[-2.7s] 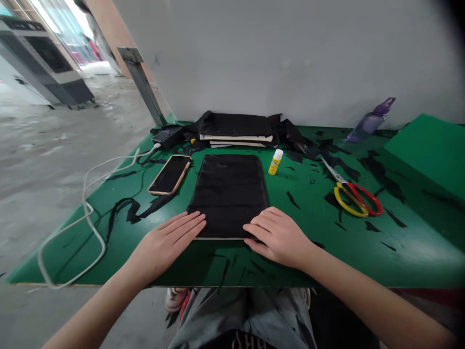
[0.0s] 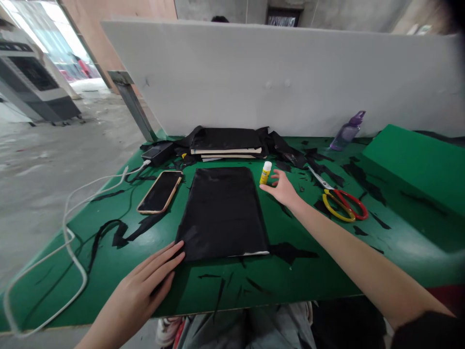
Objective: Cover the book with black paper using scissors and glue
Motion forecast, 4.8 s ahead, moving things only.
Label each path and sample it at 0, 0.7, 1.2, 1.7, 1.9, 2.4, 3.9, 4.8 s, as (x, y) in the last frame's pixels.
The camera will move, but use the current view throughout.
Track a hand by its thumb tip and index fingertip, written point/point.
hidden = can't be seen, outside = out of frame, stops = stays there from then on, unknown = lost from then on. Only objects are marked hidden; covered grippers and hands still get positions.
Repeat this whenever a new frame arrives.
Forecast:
book covered in black paper: (224, 213) (224, 213) (224, 213) (224, 213) (224, 213) (224, 213) (228, 198) (265, 227)
yellow glue stick: (265, 174) (269, 164) stops
right hand: (262, 185)/(272, 171) (269, 205)/(264, 196) (272, 251)/(264, 241) (272, 252)/(266, 239) (277, 247)/(270, 230) (228, 265)/(222, 236) (218, 212)/(228, 229) (300, 264)/(292, 228)

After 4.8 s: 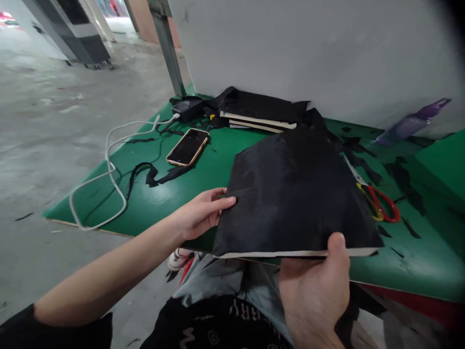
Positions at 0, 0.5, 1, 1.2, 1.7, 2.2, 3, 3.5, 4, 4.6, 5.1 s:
book covered in black paper: (294, 199) (271, 192) (287, 181) stops
left hand: (238, 200)/(240, 195) (239, 190)/(239, 183) (227, 167)/(224, 159) (246, 196)/(247, 174) unknown
right hand: (332, 237)/(324, 206) (289, 230)/(270, 223) (355, 224)/(337, 217) (332, 202)/(324, 191) (285, 215)/(298, 188) (295, 196)/(306, 173) (294, 190)/(300, 175) (299, 188)/(304, 173) (310, 183)/(313, 171) (336, 178)/(331, 170) (330, 161)/(320, 154)

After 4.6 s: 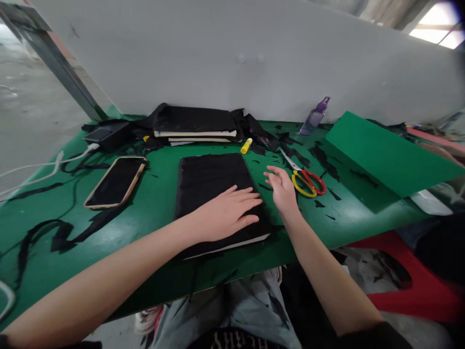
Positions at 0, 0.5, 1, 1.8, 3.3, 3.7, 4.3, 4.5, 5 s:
book covered in black paper: (217, 192) (217, 192) (217, 192) (209, 215) (185, 206) (184, 207) (190, 205) (204, 203) (229, 196)
left hand: (257, 220)/(263, 205) (262, 225)/(274, 222) (260, 220)/(272, 224) (217, 185)/(224, 196) (8, 273)/(45, 251) (174, 271)/(166, 272) (188, 255)/(179, 253) (204, 251)/(196, 246) (232, 247)/(220, 237)
right hand: (271, 175)/(268, 169) (266, 160)/(257, 157) (294, 162)/(295, 157) (289, 159)/(289, 155) (300, 184)/(300, 180) (261, 227)/(261, 207) (256, 229)/(262, 209) (268, 223)/(274, 207) (296, 212)/(302, 200)

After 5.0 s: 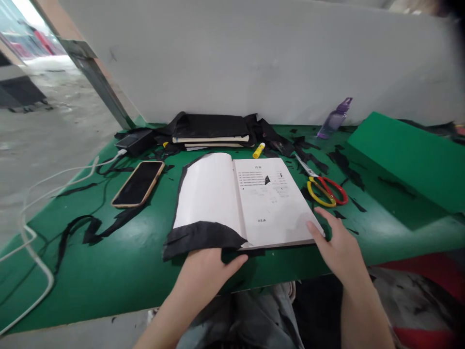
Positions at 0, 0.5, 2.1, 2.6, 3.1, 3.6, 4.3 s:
book covered in black paper: (239, 202) (237, 201) (234, 199) (232, 197) stops
red and yellow scissors: (319, 182) (316, 182) (329, 220) (326, 263) (297, 278) (290, 270) (287, 270)
left hand: (240, 254)/(229, 243) (161, 229)/(165, 225) (234, 243)/(241, 241) (236, 243)/(234, 250) (236, 240)/(234, 246) (236, 244)/(237, 245) (236, 243)/(235, 248)
right hand: (312, 222)/(319, 209) (322, 192)/(331, 190) (310, 236)/(336, 219) (322, 281)/(333, 259) (310, 299)/(306, 268) (301, 291)/(297, 262) (299, 289)/(295, 260)

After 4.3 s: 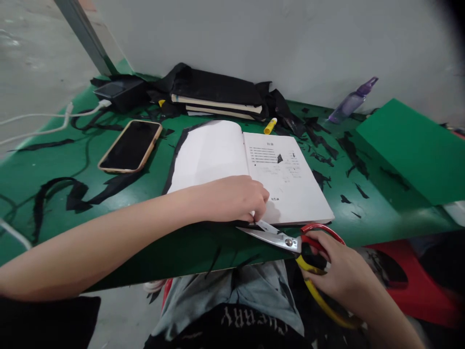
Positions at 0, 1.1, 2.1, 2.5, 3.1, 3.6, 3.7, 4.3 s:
red and yellow scissors: (298, 246) (281, 238) (283, 234) (282, 236) (275, 228) (270, 225) stops
left hand: (256, 219)/(254, 225) (256, 219)/(249, 228) (252, 212)/(252, 220) (254, 211)/(251, 219) (254, 213)/(253, 220) (253, 210)/(252, 216) (253, 209)/(252, 216) (253, 205)/(254, 213)
right hand: (308, 263)/(305, 238) (291, 255)/(288, 235) (287, 249)/(292, 235) (277, 254)/(289, 232) (268, 248)/(281, 224) (264, 246)/(280, 224) (265, 246)/(280, 224) (266, 243)/(284, 232)

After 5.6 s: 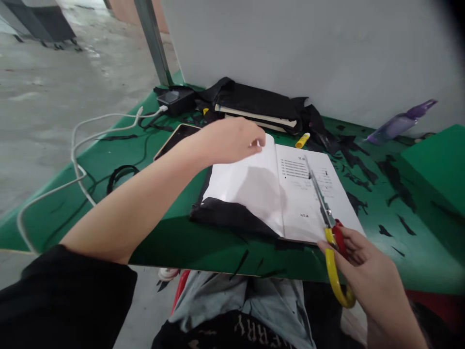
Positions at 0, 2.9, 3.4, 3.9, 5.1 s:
red and yellow scissors: (331, 229) hidden (336, 227) (337, 229) (339, 203)
left hand: (259, 148)/(260, 148) (203, 202)/(200, 201) (222, 213)/(219, 208) (222, 208)/(223, 207) (229, 176)/(230, 178)

